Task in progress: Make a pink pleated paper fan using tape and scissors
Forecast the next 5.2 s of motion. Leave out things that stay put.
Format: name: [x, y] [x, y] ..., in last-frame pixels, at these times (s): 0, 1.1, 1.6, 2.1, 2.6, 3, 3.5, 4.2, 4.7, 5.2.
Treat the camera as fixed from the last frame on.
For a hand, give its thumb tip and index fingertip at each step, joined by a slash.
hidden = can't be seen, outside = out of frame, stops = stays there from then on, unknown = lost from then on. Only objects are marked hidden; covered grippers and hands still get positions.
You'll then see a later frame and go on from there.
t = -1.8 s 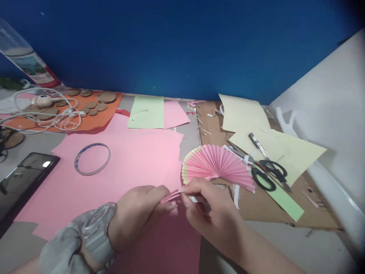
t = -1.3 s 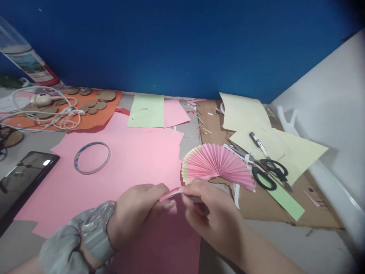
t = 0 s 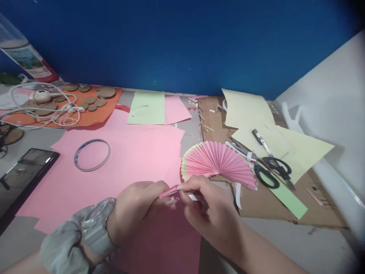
long white tape strip: [180, 188] [176, 188] [173, 188] [175, 187] [178, 193] [179, 186] [175, 186] [175, 185] [171, 186] [172, 188]
left hand: [171, 195]/[163, 206] [172, 194]/[162, 207] [168, 190]/[162, 209] [165, 184]/[159, 208] [166, 184]/[159, 206] [164, 183]/[158, 205] [163, 186]/[159, 206] [165, 179]/[160, 207] [166, 181]/[159, 211] [170, 186]/[162, 208]
right hand: [187, 199]/[181, 196] [185, 200]/[174, 197] [184, 200]/[174, 198] [187, 191]/[175, 188] [185, 198]/[176, 194] [187, 187]/[180, 186] [187, 193]/[177, 193] [187, 194]/[180, 196] [186, 196]/[176, 195] [187, 195]/[176, 195]

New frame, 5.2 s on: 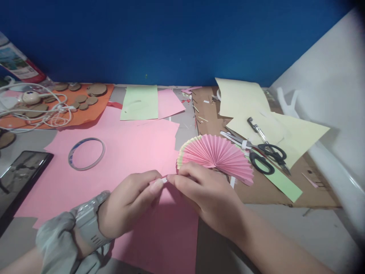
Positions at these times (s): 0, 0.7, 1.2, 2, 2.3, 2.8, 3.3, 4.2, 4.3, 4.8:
left hand: [163, 178]/[157, 200] [164, 178]/[154, 200] [156, 175]/[156, 202] [160, 175]/[154, 204] [160, 174]/[155, 203] [159, 175]/[155, 205] [160, 177]/[156, 206] stops
right hand: [181, 186]/[171, 187] [180, 183]/[172, 187] [184, 186]/[172, 187] [184, 186]/[173, 188] [180, 189]/[171, 187] [181, 191]/[169, 186] [182, 183]/[177, 189] [177, 180]/[186, 194] [178, 182]/[181, 192] [178, 182]/[182, 192]

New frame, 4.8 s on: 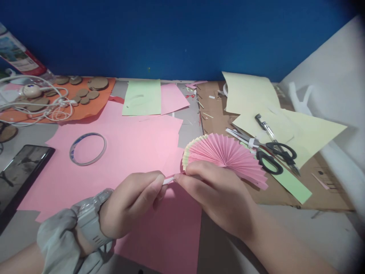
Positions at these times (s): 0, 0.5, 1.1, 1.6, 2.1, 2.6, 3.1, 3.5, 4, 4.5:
pink pleated paper fan with handle: [224, 154] [218, 151] [214, 146] [217, 147] [220, 149] [221, 149] [223, 149] [223, 150] [220, 145] [213, 142]
long white tape strip: [172, 180] [171, 180] [170, 180] [170, 183] [170, 186] [174, 180] [179, 177] [178, 175] [182, 171] [182, 162]
left hand: [161, 177]/[158, 206] [162, 178]/[158, 205] [169, 186]/[166, 193] [169, 187]/[165, 197] [171, 189]/[163, 202] [171, 185]/[166, 195] [171, 183]/[163, 194] [168, 176]/[160, 193] [164, 172]/[156, 189] [161, 162]/[156, 190]
right hand: [181, 180]/[185, 190] [185, 183]/[178, 186] [184, 185]/[177, 185] [181, 182]/[181, 192] [182, 185]/[177, 194] [184, 183]/[177, 179] [191, 173]/[190, 173] [185, 179]/[182, 177] [194, 170]/[191, 163] [221, 162]/[221, 171]

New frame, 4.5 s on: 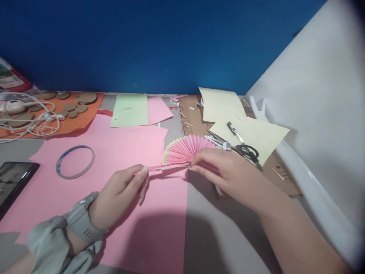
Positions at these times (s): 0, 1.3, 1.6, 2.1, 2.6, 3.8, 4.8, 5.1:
pink pleated paper fan with handle: [190, 148] [188, 149] [187, 149] [189, 150] [184, 144] [190, 146] [193, 143] [192, 142]
long white tape strip: [165, 167] [163, 164] [161, 166] [161, 176] [163, 175] [163, 180] [166, 183] [167, 183]
left hand: [148, 169]/[144, 195] [145, 164]/[143, 189] [145, 167]/[143, 191] [148, 175]/[143, 193] [152, 181]/[148, 193] [153, 180]/[152, 201] [152, 177]/[155, 203] unknown
right hand: [197, 165]/[198, 172] [194, 163]/[190, 163] [196, 165]/[190, 166] [197, 174]/[193, 160] [172, 177]/[171, 169] [169, 177]/[165, 182] [165, 182]/[166, 191] [168, 178]/[169, 187]

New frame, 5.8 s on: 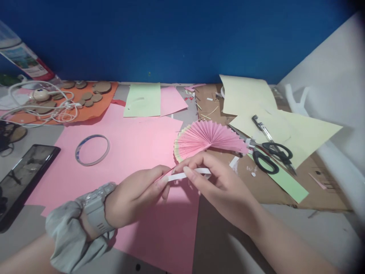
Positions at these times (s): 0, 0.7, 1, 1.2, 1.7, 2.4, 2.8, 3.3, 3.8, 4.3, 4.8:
pink pleated paper fan with handle: [209, 137] [212, 136] [211, 136] [214, 136] [215, 142] [215, 143] [216, 143] [217, 144] [218, 145] stops
long white tape strip: [185, 174] [177, 182] [178, 178] [180, 176] [180, 171] [180, 176] [179, 177] [179, 176] [182, 177] stops
left hand: [168, 176]/[173, 189] [164, 167]/[172, 186] [163, 166]/[169, 185] [159, 163]/[172, 181] [160, 167]/[163, 195] [166, 182]/[167, 195] [168, 184]/[173, 194] [170, 182]/[170, 196] [165, 178]/[171, 197] [167, 180]/[175, 194] [167, 177]/[169, 196]
right hand: [186, 167]/[189, 176] [182, 177]/[183, 185] [182, 177]/[182, 183] [183, 171]/[188, 177] [183, 163]/[187, 174] [180, 167]/[185, 179] [180, 168]/[185, 181] [180, 172]/[187, 182] [181, 184]/[186, 185] [182, 179]/[189, 187] [183, 176]/[185, 183]

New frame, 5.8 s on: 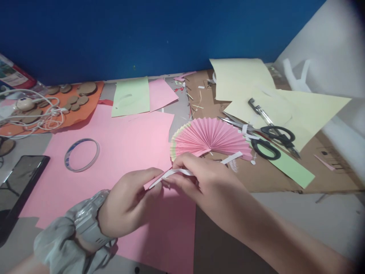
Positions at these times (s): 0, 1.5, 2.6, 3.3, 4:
left hand: [163, 185]/[168, 192] [160, 174]/[162, 193] [165, 182]/[166, 190] [163, 176]/[166, 186] [166, 171]/[164, 184]
right hand: [170, 175]/[178, 179] [173, 169]/[180, 177] stops

